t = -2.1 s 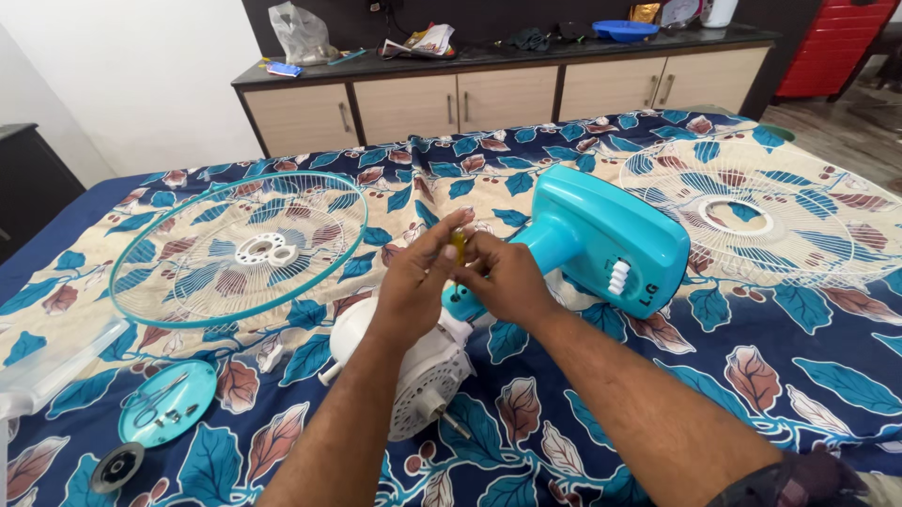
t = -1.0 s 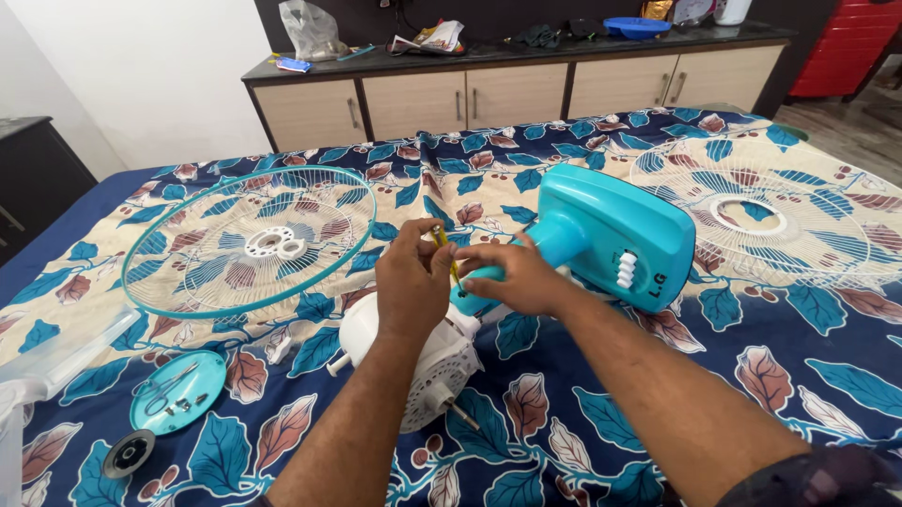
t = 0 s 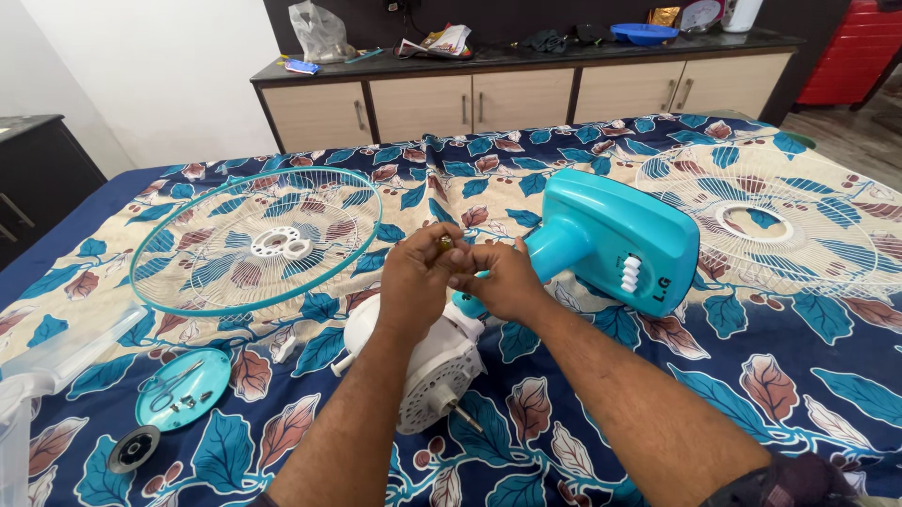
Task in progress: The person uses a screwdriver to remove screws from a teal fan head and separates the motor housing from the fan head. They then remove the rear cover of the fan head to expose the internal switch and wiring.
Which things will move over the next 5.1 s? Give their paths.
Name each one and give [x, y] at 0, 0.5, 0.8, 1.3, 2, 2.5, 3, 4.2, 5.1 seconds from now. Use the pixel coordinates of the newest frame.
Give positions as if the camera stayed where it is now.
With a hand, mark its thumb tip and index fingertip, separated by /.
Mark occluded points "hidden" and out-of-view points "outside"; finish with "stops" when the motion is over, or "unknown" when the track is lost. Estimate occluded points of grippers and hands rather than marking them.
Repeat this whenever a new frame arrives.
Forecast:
yellow screwdriver: [447, 245] [452, 254] [454, 246] [451, 256] [460, 260] [457, 257] [459, 253] [453, 256] [455, 246]
left hand: [462, 251]/[465, 238] [475, 255]/[457, 250] [461, 249]/[472, 230] [484, 262]/[447, 247] [451, 242]/[464, 232] [480, 259]/[445, 239] [469, 257]/[457, 231] [472, 252]/[448, 249] [464, 251]/[459, 226]
right hand: [448, 281]/[458, 283] [455, 285]/[457, 279] [456, 282]/[457, 279] [454, 280]/[464, 284] [463, 277]/[451, 282] [456, 283]/[461, 284] [462, 279]/[450, 274] [466, 266]/[450, 263] [461, 282]/[453, 280]

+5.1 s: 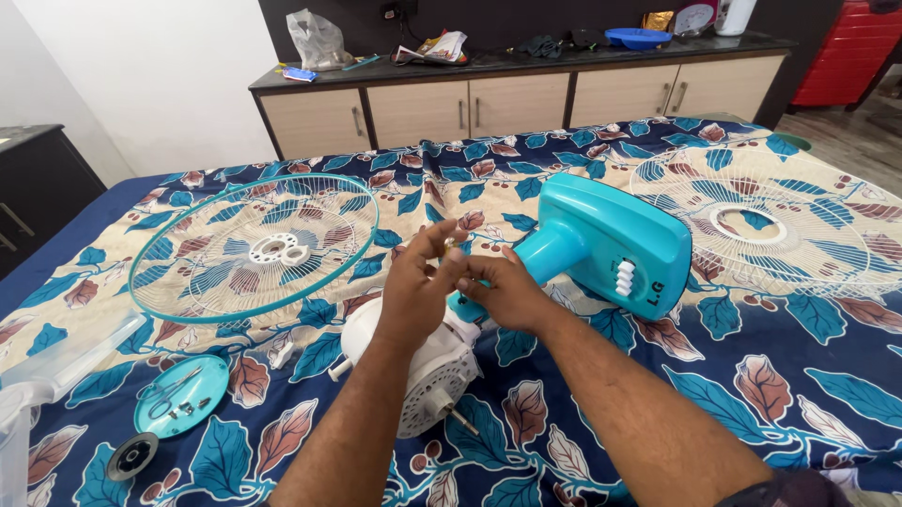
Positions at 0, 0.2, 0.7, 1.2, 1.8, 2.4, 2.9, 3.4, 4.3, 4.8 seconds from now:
yellow screwdriver: [451, 249] [449, 257] [408, 246] [434, 270] [451, 297] [459, 299] [456, 294] [454, 287] [446, 257] [444, 259]
left hand: [460, 255]/[455, 230] [465, 256]/[451, 248] [423, 234]/[430, 236] [447, 273]/[438, 270] [448, 310]/[452, 296] [447, 309]/[460, 293] [449, 307]/[452, 287] [454, 299]/[452, 276] [452, 255]/[452, 237] [448, 256]/[450, 243]
right hand: [458, 286]/[450, 283] [457, 292]/[451, 278] [476, 273]/[480, 246] [485, 303]/[477, 312] [487, 311]/[468, 312] [486, 315]/[475, 314] [489, 324]/[479, 322] stops

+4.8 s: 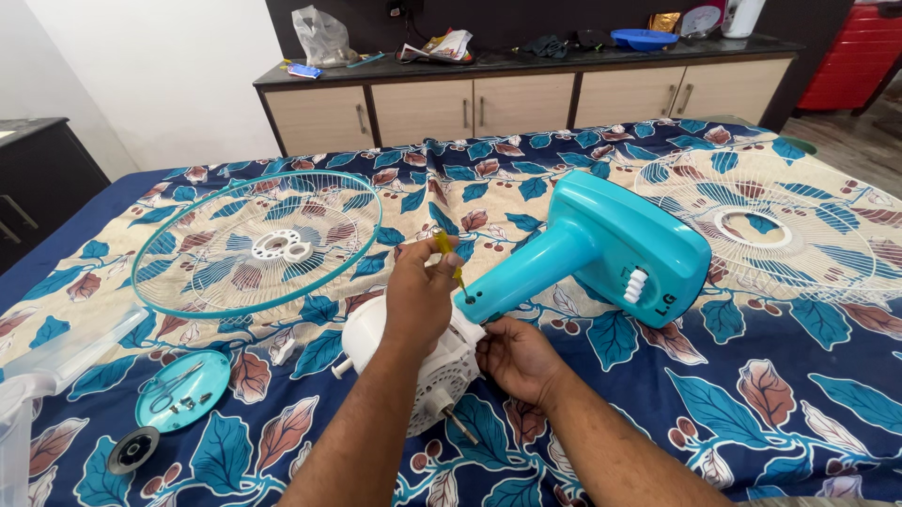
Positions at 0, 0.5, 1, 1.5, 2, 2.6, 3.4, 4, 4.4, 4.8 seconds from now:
yellow screwdriver: [450, 258] [441, 267] [441, 257] [444, 262] [450, 261] [456, 252] [447, 258] [344, 273] [274, 352] [296, 348]
left hand: [454, 254]/[456, 241] [451, 248]/[445, 235] [443, 260]/[430, 218] [453, 254]/[438, 232] [444, 250]/[439, 224] [456, 249]/[442, 216] [452, 257]/[440, 248] [327, 259]/[331, 260] [258, 336]/[259, 342] [289, 331]/[286, 335]
right hand: [489, 325]/[482, 323] [489, 324]/[481, 323] [490, 325]/[480, 322] [485, 331]/[473, 321] [482, 328]/[468, 318] [483, 331]/[470, 317] [482, 329]/[472, 320] [489, 331]/[475, 322] [489, 295]/[469, 309] [479, 299]/[467, 309]

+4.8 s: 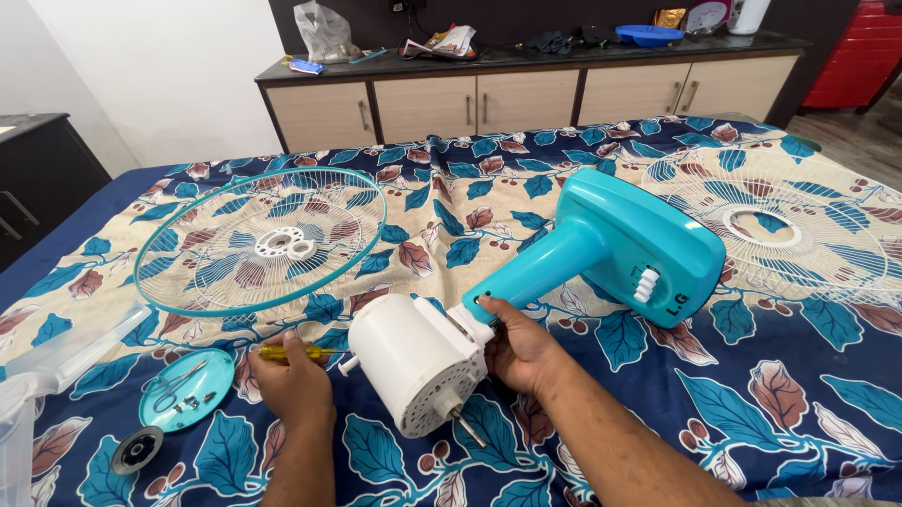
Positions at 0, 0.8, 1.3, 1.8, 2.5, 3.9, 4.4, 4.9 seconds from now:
yellow screwdriver: [296, 352] [283, 365] [265, 382] stops
left hand: [290, 332]/[287, 336] [314, 331]/[297, 328] [482, 313]/[478, 287] [481, 304]/[471, 300] [304, 336]/[321, 349] [315, 329]/[325, 344] stops
right hand: [484, 300]/[471, 310] [487, 306]/[471, 308] [498, 296]/[472, 302] [490, 311]/[470, 304] [515, 339]/[521, 322] [464, 362]/[431, 321] [474, 370]/[468, 361] [499, 338]/[493, 329]

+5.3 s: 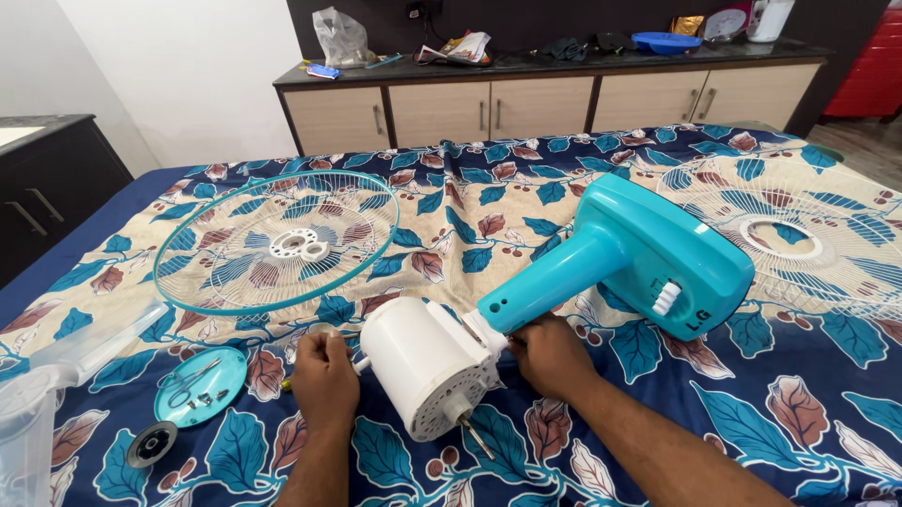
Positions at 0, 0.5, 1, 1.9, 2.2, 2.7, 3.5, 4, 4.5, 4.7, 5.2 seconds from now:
teal fan base with neck: [624, 249] [624, 249] [624, 249] [624, 249] [624, 249] [624, 249] [630, 249] [639, 251] [675, 271] [675, 271] [689, 280]
white motor housing: [424, 365] [424, 365] [424, 365] [424, 365] [424, 365] [424, 365] [439, 359] [429, 341] [429, 340] [427, 340] [437, 340]
metal bolt: hidden [254, 383] [241, 411] [261, 412] stops
small metal washer: hidden hidden hidden [353, 450] [322, 405] [307, 407] [280, 412] stops
left hand: [334, 336]/[339, 348] [245, 373]/[241, 375] [250, 415]/[243, 409] [347, 452]/[358, 445] [317, 410]/[324, 403] [282, 403]/[272, 402] [455, 435]/[401, 326] [415, 402]/[400, 318] [401, 377]/[386, 330] [392, 372]/[379, 329] [398, 371]/[376, 336]
right hand: [513, 347]/[507, 335] [506, 368]/[514, 363] [388, 437]/[389, 426] [363, 470]/[355, 466] [393, 464]/[386, 448] [590, 344]/[596, 335] [675, 319]/[684, 312] [690, 319]/[710, 301] [748, 311]/[796, 294] [748, 310]/[798, 295] [775, 329]/[865, 308]

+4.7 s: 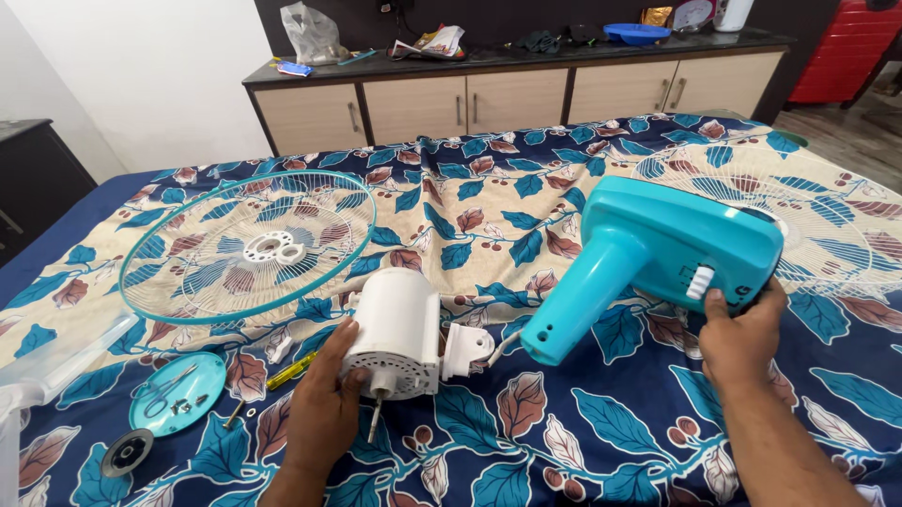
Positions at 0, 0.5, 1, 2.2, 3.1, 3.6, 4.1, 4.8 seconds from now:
teal fan base with neck: [645, 256] [657, 265] [658, 261] [686, 249] [683, 247] [680, 246] [683, 226] [683, 226]
white motor housing: [397, 334] [409, 334] [413, 335] [403, 334] [403, 334] [403, 334] [406, 338] [409, 299]
white motor cable: [503, 346] [503, 346] [503, 346] [531, 344] [549, 365] [505, 408] stops
left hand: [367, 368]/[352, 325] [374, 367]/[351, 333] [416, 453]/[365, 328] [544, 429]/[548, 378] [538, 394]/[509, 405] [513, 405]/[493, 397] [391, 396]/[385, 429] [395, 355]/[388, 366]
right hand: [713, 291]/[759, 274] [738, 308]/[819, 283] [550, 392]/[548, 338] [562, 348]/[564, 337] [577, 349]/[573, 335] [581, 354]/[572, 339] [495, 398]/[499, 348] [446, 367]/[461, 304]

